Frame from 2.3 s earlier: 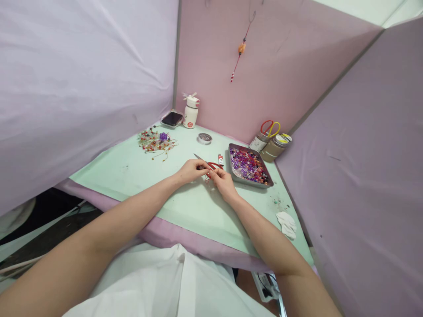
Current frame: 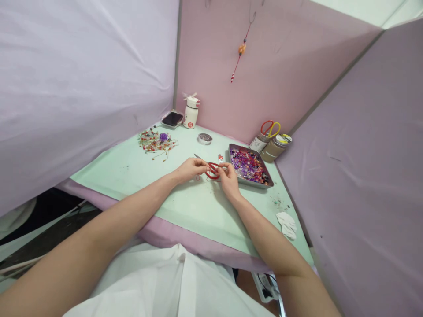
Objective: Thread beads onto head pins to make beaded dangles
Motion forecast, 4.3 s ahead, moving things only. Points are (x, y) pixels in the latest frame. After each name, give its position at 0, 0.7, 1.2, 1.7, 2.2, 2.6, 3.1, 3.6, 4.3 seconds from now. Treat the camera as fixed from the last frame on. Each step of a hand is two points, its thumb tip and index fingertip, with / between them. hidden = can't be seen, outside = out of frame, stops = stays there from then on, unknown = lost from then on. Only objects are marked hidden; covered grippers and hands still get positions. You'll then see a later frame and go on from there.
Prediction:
right hand: (218, 167)/(220, 166) (212, 170)/(214, 167) (212, 170)/(215, 170) (211, 171)/(214, 171) (210, 172)/(212, 175) (209, 173)/(212, 176) (213, 171)/(213, 166) (212, 172)/(212, 173) (218, 170)/(218, 174)

